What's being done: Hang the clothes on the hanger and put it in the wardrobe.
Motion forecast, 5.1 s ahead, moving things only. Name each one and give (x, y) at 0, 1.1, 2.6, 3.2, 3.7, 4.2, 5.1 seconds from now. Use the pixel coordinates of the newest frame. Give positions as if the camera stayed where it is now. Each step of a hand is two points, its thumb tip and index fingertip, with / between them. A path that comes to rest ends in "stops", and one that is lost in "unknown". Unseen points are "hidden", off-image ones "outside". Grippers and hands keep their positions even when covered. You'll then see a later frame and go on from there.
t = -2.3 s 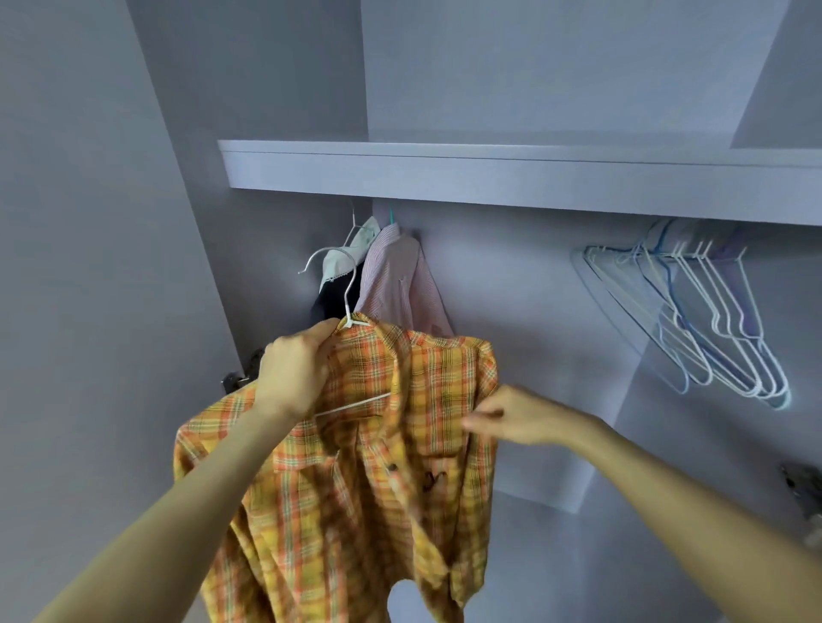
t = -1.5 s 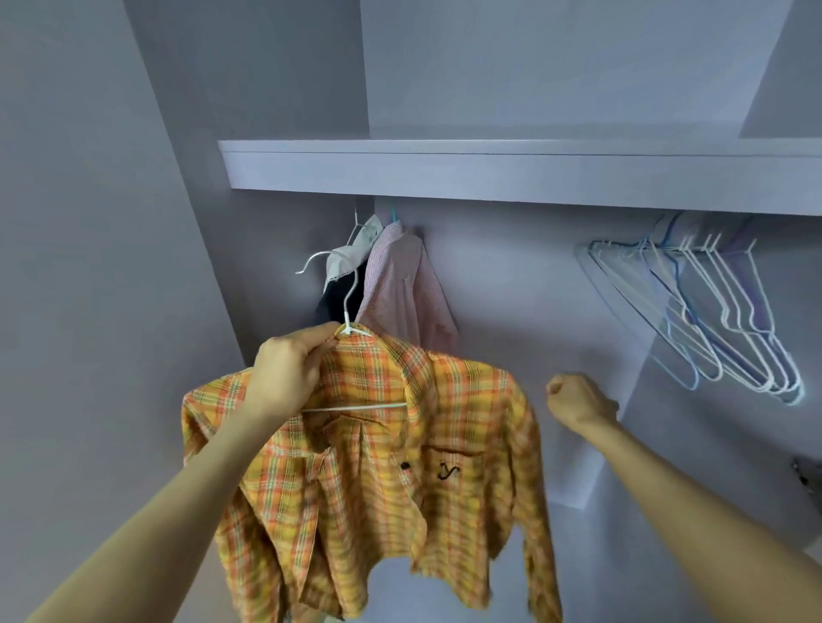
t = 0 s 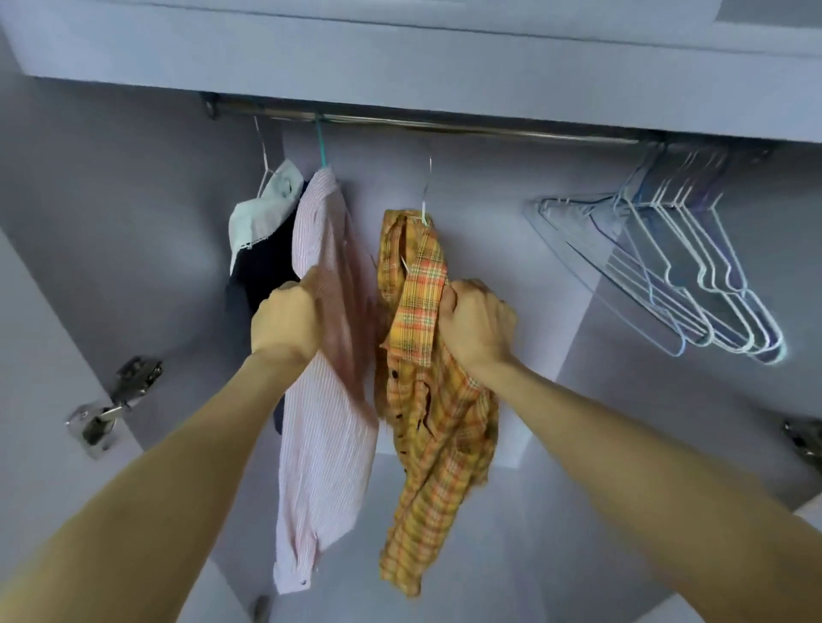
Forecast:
yellow-orange plaid shirt: (430, 385) (465, 340) stops
white wire hanger: (424, 216) (385, 171) stops
light blue striped top: hidden hidden hidden hidden hidden outside (475, 479)
left hand: (306, 301)/(314, 261) (255, 466)/(247, 418) unknown
right hand: (456, 281)/(454, 300) (350, 420)/(343, 390) unknown

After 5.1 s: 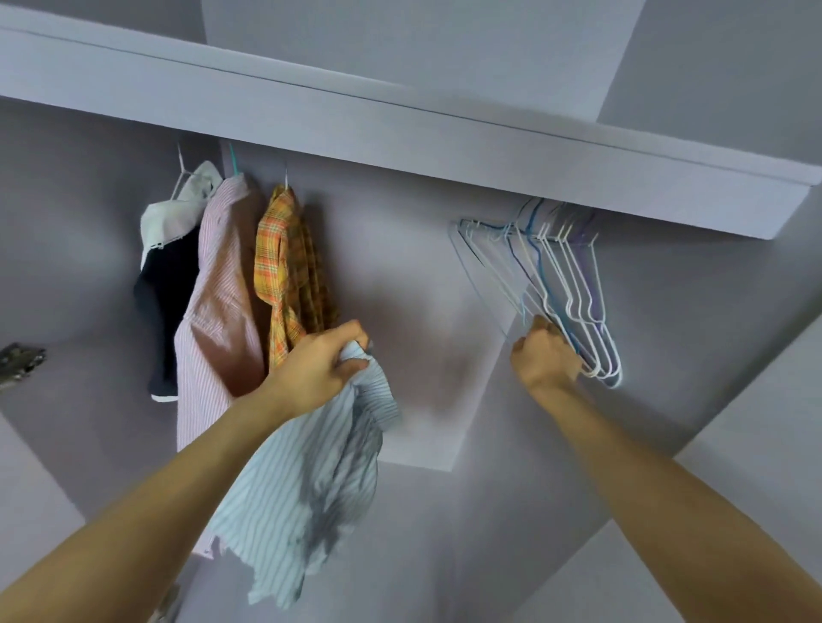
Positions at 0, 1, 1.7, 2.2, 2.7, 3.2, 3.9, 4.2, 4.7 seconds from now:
yellow-orange plaid shirt: (293, 283) (293, 283) (293, 283) (293, 283) (293, 283) (293, 283) (293, 283) (293, 385) (270, 368)
light blue striped top: (315, 475) (284, 569) (233, 607) (235, 585) (251, 594) (256, 570) (439, 585) (463, 469) (327, 345)
light blue hanger: (501, 276) (413, 454) (369, 440) (367, 502) (316, 483) (296, 455) (407, 460) (456, 346) (326, 249)
left hand: (362, 360)/(359, 353) (271, 434)/(265, 436) (230, 458)/(257, 447) (73, 486)/(127, 440) (182, 485)/(171, 419) (164, 455)/(182, 446) (297, 443)/(302, 426) (295, 322)/(270, 287) (256, 288)/(267, 261)
right hand: (528, 338)/(541, 325) (422, 434)/(427, 454) (426, 440)/(434, 465) (384, 459)/(380, 469) (331, 423)/(340, 451) (367, 443)/(345, 413) (488, 455)/(492, 455) (498, 421)/(511, 414) (362, 296)/(372, 277)

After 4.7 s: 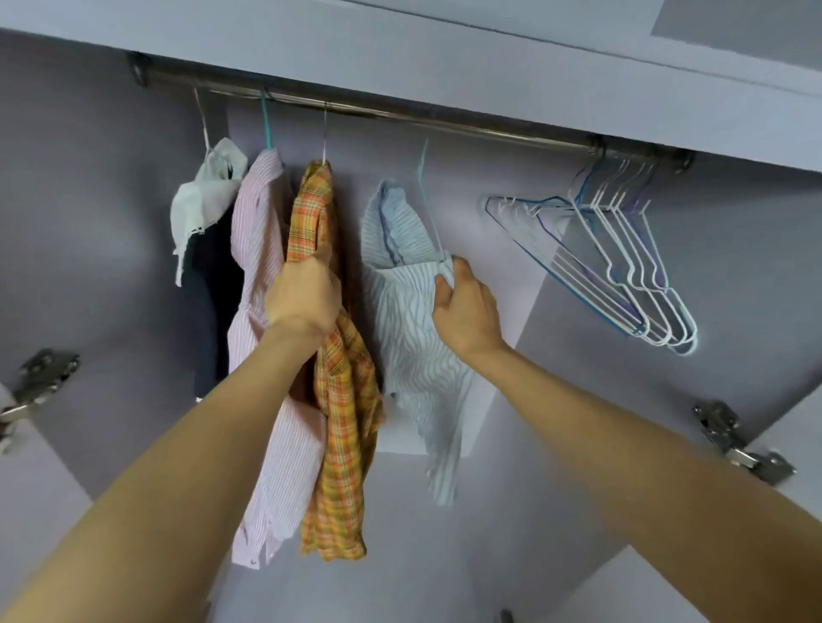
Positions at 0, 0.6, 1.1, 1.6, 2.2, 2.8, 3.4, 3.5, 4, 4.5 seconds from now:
yellow-orange plaid shirt: (334, 360) (318, 370) (323, 319) stops
light blue striped top: (414, 328) (377, 312) (349, 262) stops
light blue hanger: (421, 218) (368, 195) (380, 198) stops
left hand: (319, 271)/(325, 242) (315, 280)/(321, 241) (194, 610)/(165, 562) unknown
right hand: (442, 272)/(446, 253) (390, 302)/(394, 277) (320, 533)/(298, 513) unknown

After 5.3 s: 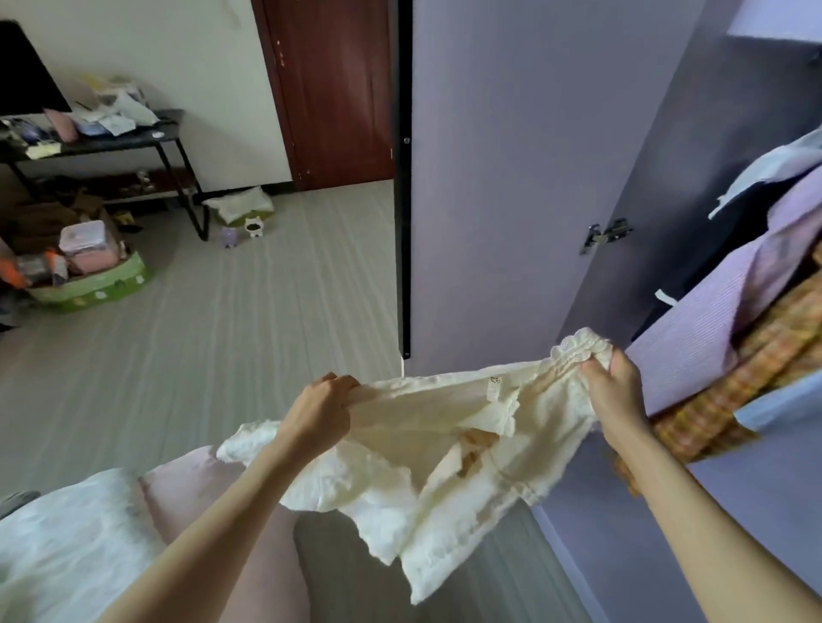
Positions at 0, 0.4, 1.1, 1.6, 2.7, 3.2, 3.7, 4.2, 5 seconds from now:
cream blouse with bear decoration: (443, 456) (630, 458) outside outside outside (790, 436) (741, 430) (764, 375) (748, 437)
left hand: (331, 400)/(360, 384) (517, 394)/(526, 396) outside outside outside outside (821, 346)/(815, 351) (735, 273)/(753, 275) (720, 345)/(739, 318)
right hand: (587, 362)/(577, 349) (774, 423)/(754, 413) outside outside outside outside outside outside outside

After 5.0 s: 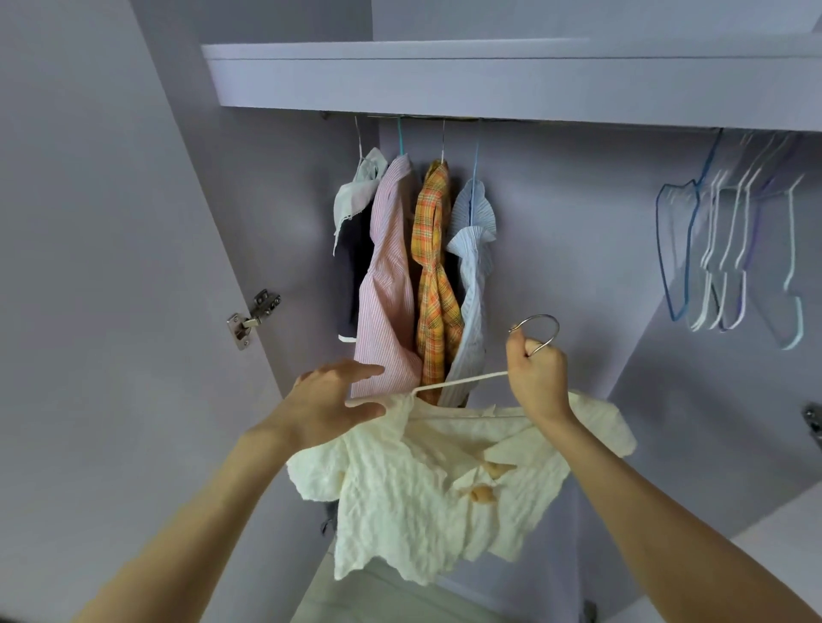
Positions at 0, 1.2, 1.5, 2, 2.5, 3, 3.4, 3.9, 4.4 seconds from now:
cream blouse with bear decoration: (443, 482) (492, 499) (495, 496) (635, 560) (573, 402) (508, 310) (498, 324) (507, 315) (507, 315)
white hanger with metal hook: (495, 385) (497, 381) (523, 383) (608, 405) (566, 266) (516, 190) (502, 193) (506, 199) (506, 199)
left hand: (383, 402)/(384, 362) (393, 372)/(399, 377) (423, 367)/(425, 372) (502, 352)/(499, 337) (480, 279)/(481, 247) (464, 279)/(469, 255) (456, 289)/(459, 260) (416, 390)/(412, 353) outside
right hand: (512, 330)/(529, 371) (624, 430)/(601, 428) (622, 470)/(624, 483) (739, 484)/(729, 498) (618, 338)/(614, 340) (539, 240)/(536, 247) (513, 246)/(516, 242) (475, 390)/(472, 360) outside

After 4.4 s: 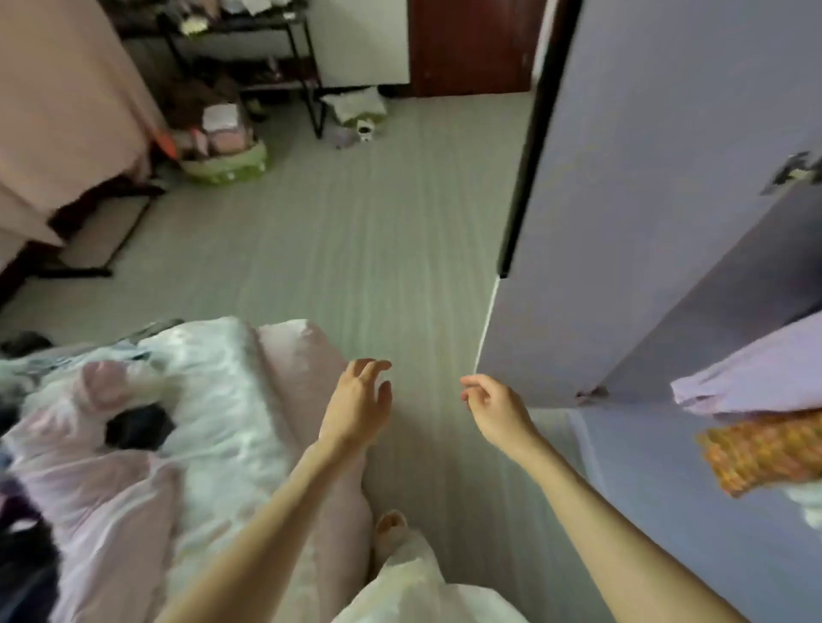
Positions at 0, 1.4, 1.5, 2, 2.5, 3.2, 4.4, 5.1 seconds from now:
pink top with red print: (90, 495) (42, 468) (31, 444) (302, 340) (613, 334) (740, 348) (753, 389) (768, 382)
left hand: (382, 384)/(386, 363) (130, 481)/(142, 466) (138, 445)/(133, 428) (318, 312)/(319, 307) (549, 360)/(560, 298) (623, 305)/(636, 274) outside outside
right hand: (472, 392)/(458, 383) (204, 444)/(198, 449) (219, 415)/(213, 416) (411, 317)/(417, 322) (606, 274)/(599, 285) (758, 301)/(800, 317) outside outside

